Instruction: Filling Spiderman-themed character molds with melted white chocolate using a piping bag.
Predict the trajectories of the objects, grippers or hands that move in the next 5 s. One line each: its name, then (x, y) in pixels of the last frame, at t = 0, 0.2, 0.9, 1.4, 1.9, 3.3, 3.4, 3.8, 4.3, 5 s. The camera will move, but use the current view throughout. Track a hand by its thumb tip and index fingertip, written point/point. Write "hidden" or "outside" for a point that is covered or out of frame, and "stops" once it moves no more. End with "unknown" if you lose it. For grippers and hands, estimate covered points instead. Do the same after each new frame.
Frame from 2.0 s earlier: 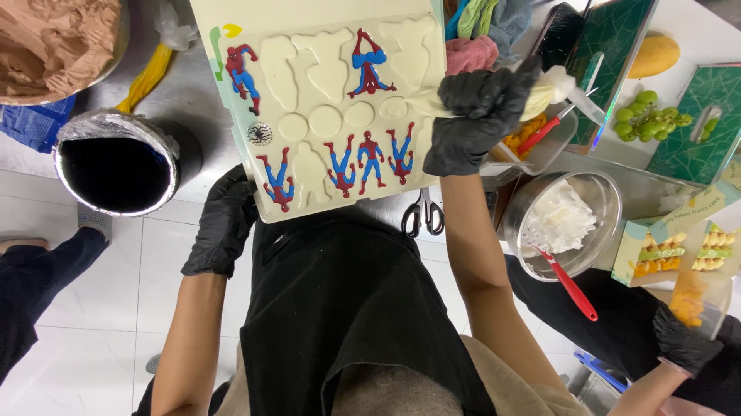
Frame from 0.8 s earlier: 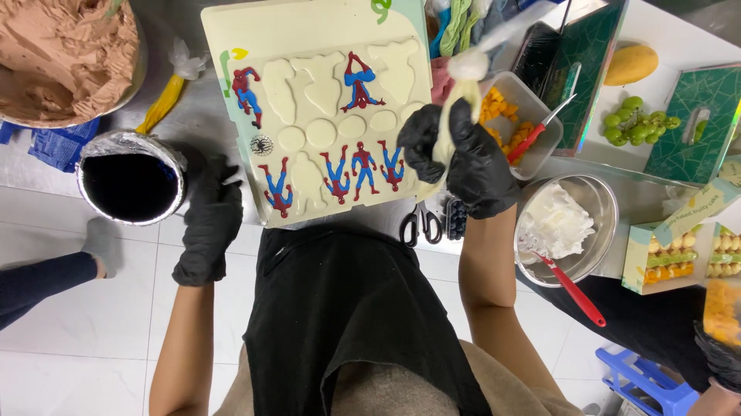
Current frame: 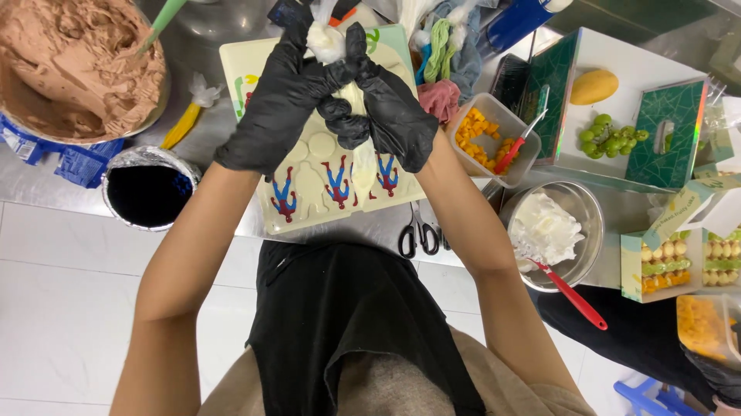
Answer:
white chocolate piping bag: (352, 104) (340, 101) (317, 100) (304, 74) (324, 82) (327, 91) (331, 90) (343, 93) (335, 93) (487, 128)
Spiderman mold tray on its backing board: (333, 139) (333, 139) (333, 139) (333, 139) (333, 139) (364, 140) (366, 139) (367, 139) (364, 139) (355, 137)
left hand: (345, 67)/(342, 41) (329, 52)/(349, 41) (296, 17)/(307, 26) (284, 25)/(297, 33) (253, 111)/(240, 88) (301, 220)/(306, 212) (301, 220)/(307, 213) (301, 221)/(305, 214) (298, 217)/(308, 211) (282, 203)/(292, 198)
right hand: (352, 55)/(334, 94) (343, 54)/(320, 76) (309, 56)/(318, 94) (301, 81)/(301, 110) (308, 93)/(301, 104) (316, 104)/(309, 139) (325, 102)/(307, 134) (336, 109)/(313, 128) (320, 105)/(319, 142) (529, 111)/(496, 118)

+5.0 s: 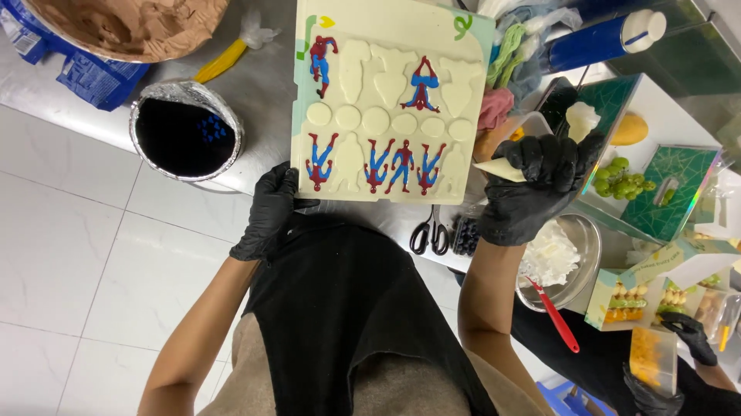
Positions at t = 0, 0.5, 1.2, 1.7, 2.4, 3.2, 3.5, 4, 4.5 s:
white chocolate piping bag: (542, 153) (510, 149) (448, 108) (445, 113) (442, 136) (444, 150) (447, 135) (458, 116) (462, 111)
right hand: (587, 146)/(559, 146) (515, 139)/(481, 175) (420, 100)/(406, 135) (412, 109)/(402, 140) (412, 134)/(401, 166) (413, 147)/(407, 176) (415, 129)/(407, 157) (424, 115)/(421, 101) (432, 106)/(421, 112)

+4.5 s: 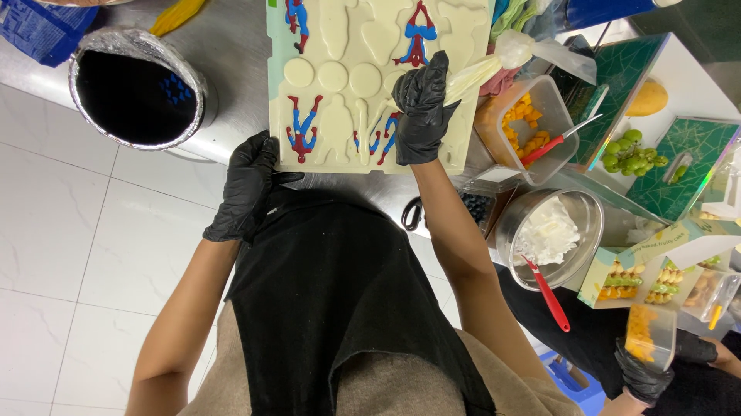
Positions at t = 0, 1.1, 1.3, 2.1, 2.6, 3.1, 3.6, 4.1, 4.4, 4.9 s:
white chocolate piping bag: (469, 77) (452, 97) (452, 94) (451, 117) (452, 117) (448, 119) (440, 125) (427, 106) stops
right hand: (435, 70)/(422, 77) (412, 88)/(400, 117) (415, 92)/(403, 119) (414, 110)/(408, 118) (418, 107)/(412, 112) (412, 111)/(409, 111) (401, 120)/(400, 126) (391, 102)/(387, 94) (387, 104)/(385, 94) (394, 97)/(390, 101)

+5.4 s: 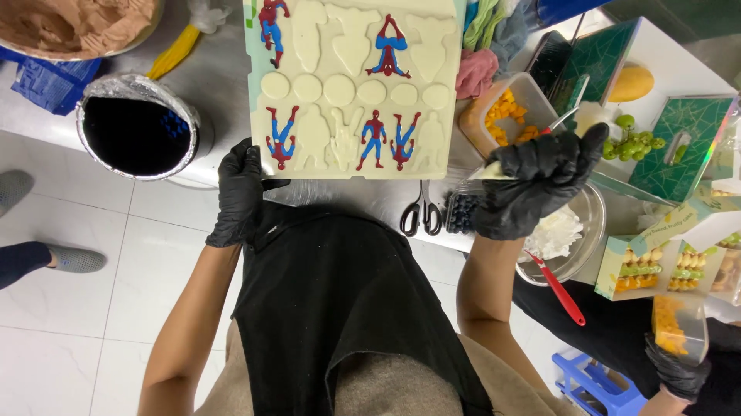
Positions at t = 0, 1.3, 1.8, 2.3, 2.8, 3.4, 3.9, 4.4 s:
white chocolate piping bag: (542, 155) (528, 148) (544, 145) (528, 152) (444, 143) (445, 52) (444, 26) (435, 16)
Spiderman mold tray on its backing board: (354, 87) (343, 81) (344, 79) (348, 81) (361, 67) stops
left hand: (257, 150)/(266, 141) (248, 151)/(259, 144) (251, 153)/(262, 145) (252, 152)/(263, 150) (379, 159)/(393, 106) outside outside outside
right hand: (599, 140)/(564, 174) (524, 150)/(492, 134) (566, 137)/(520, 109) (546, 140)/(519, 109) (469, 133)/(447, 117) outside outside/(450, 44) (445, 31)/(424, 70)

